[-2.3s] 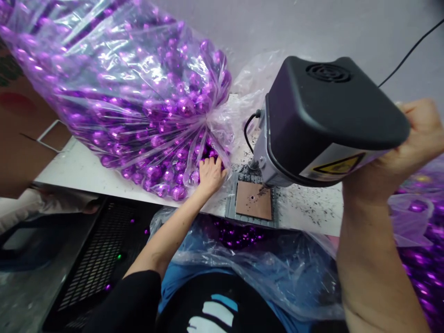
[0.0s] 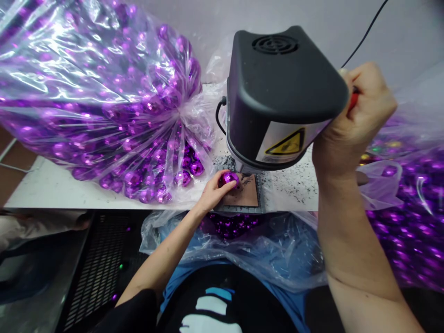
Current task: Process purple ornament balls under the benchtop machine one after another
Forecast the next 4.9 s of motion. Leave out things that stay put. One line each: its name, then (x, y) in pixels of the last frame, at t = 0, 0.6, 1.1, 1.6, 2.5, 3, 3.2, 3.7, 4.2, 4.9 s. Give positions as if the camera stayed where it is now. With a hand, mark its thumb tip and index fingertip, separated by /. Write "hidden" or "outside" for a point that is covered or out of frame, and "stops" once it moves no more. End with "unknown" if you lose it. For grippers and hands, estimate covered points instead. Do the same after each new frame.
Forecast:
shiny purple ornament ball: (231, 180) (238, 183) (241, 185) (242, 185) (242, 186) (240, 187) (241, 186) (242, 185) hidden hidden
shiny purple ornament ball: (196, 168) (196, 168) (196, 168) (196, 168) (196, 168) (196, 168) (196, 168) (196, 168) (196, 168) (201, 176)
red-handled drill press lever: (353, 99) (353, 100) (354, 99) (365, 144) (311, 196) (303, 196) (300, 196) hidden hidden hidden
left hand: (227, 183)/(223, 175) (237, 192)/(233, 177) (240, 193)/(235, 181) (239, 193)/(235, 180) (239, 194)/(238, 182) (240, 195)/(239, 183) (240, 194)/(238, 181) (239, 195)/(234, 180) (229, 219)/(228, 197) (192, 181)/(194, 168)
right hand: (337, 67)/(332, 109) (340, 67)/(332, 108) (334, 72)/(331, 109) (339, 128)/(319, 136) (291, 189)/(286, 183) unknown

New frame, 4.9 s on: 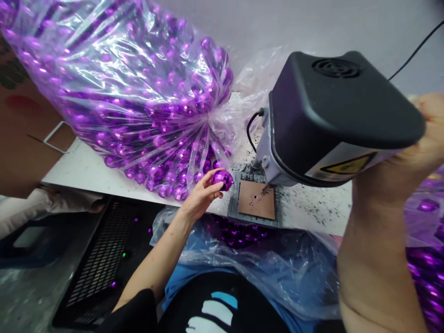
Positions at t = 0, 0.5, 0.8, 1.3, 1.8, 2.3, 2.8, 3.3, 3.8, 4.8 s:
shiny purple ornament ball: (223, 180) (245, 198) (249, 199) (256, 197) (257, 196) (251, 192) (252, 191) (259, 194) stops
red-handled drill press lever: hidden hidden hidden (421, 129) (419, 129) (424, 128) (427, 127) (424, 126) (412, 156) (392, 211)
left hand: (215, 184)/(216, 171) (245, 208)/(236, 186) (247, 209)/(241, 189) (254, 207)/(251, 188) (255, 207)/(250, 188) (248, 196)/(244, 185) (247, 194)/(243, 182) (256, 199)/(253, 186) (258, 201)/(254, 188) (256, 202)/(256, 193)
right hand: (393, 98)/(382, 135) (402, 94)/(385, 136) (395, 96)/(391, 135) (420, 91)/(391, 134) (400, 96)/(391, 137) (427, 91)/(391, 134) (433, 91)/(392, 135) (422, 89)/(382, 133) (406, 95)/(374, 135) (357, 187)/(342, 197)

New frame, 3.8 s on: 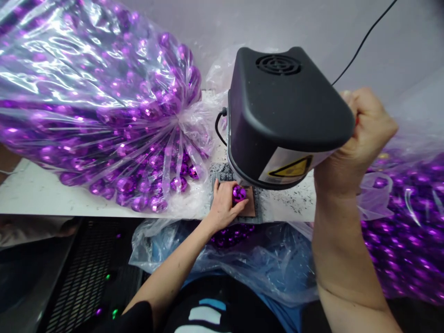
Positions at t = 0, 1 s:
red-handled drill press lever: (351, 150) (340, 203)
right hand: (339, 92)/(322, 130) (311, 183)/(302, 192)

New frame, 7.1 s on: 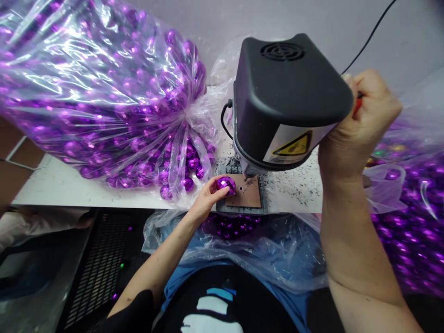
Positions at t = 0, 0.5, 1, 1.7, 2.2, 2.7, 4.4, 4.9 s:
shiny purple ornament ball: (226, 187) (237, 183) (244, 187) (233, 182) (243, 187) stops
red-handled drill press lever: (357, 105) (357, 104) (357, 103) (358, 103) (360, 103) (358, 104) hidden (305, 198)
left hand: (221, 189)/(219, 179) (234, 191)/(227, 176) (239, 195)/(236, 181) (230, 187)/(224, 174) (237, 194)/(235, 181) (243, 191)/(236, 182) (242, 193)/(240, 185) (242, 193)/(237, 189)
right hand: (336, 72)/(336, 115) (341, 70)/(334, 115) (349, 69)/(329, 113) (347, 73)/(333, 111) (346, 73)/(331, 111) (331, 76)/(341, 115) unknown

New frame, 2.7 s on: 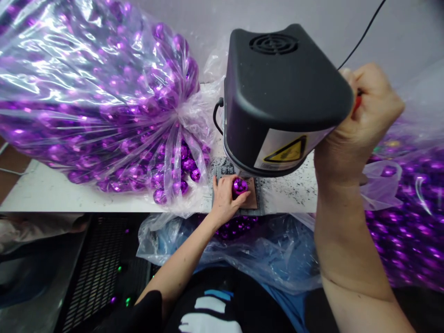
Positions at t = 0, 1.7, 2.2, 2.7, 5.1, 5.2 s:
red-handled drill press lever: (357, 102) hidden (302, 201) (368, 142) hidden hidden
left hand: (239, 192)/(232, 183) (238, 194)/(236, 186) (238, 194)/(234, 190) (239, 193)/(232, 181) (188, 195)/(176, 175) (192, 202)/(181, 177)

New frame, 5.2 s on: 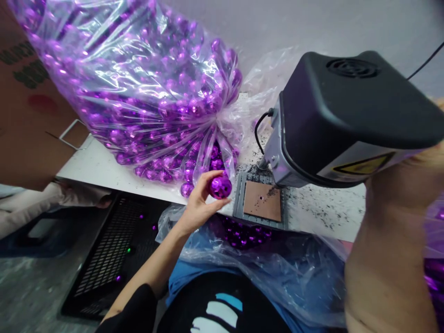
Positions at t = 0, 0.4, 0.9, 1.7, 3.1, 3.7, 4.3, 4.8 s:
shiny purple ornament ball: (221, 187) (251, 202) (246, 194) (257, 192) (267, 197) stops
red-handled drill press lever: hidden (436, 130) (440, 129) (440, 129) (418, 211) (362, 218) (348, 215) (376, 210)
left hand: (223, 201)/(214, 175) (250, 216)/(244, 193) (238, 191)/(239, 191) (254, 199)/(247, 183) (263, 201)/(260, 191) stops

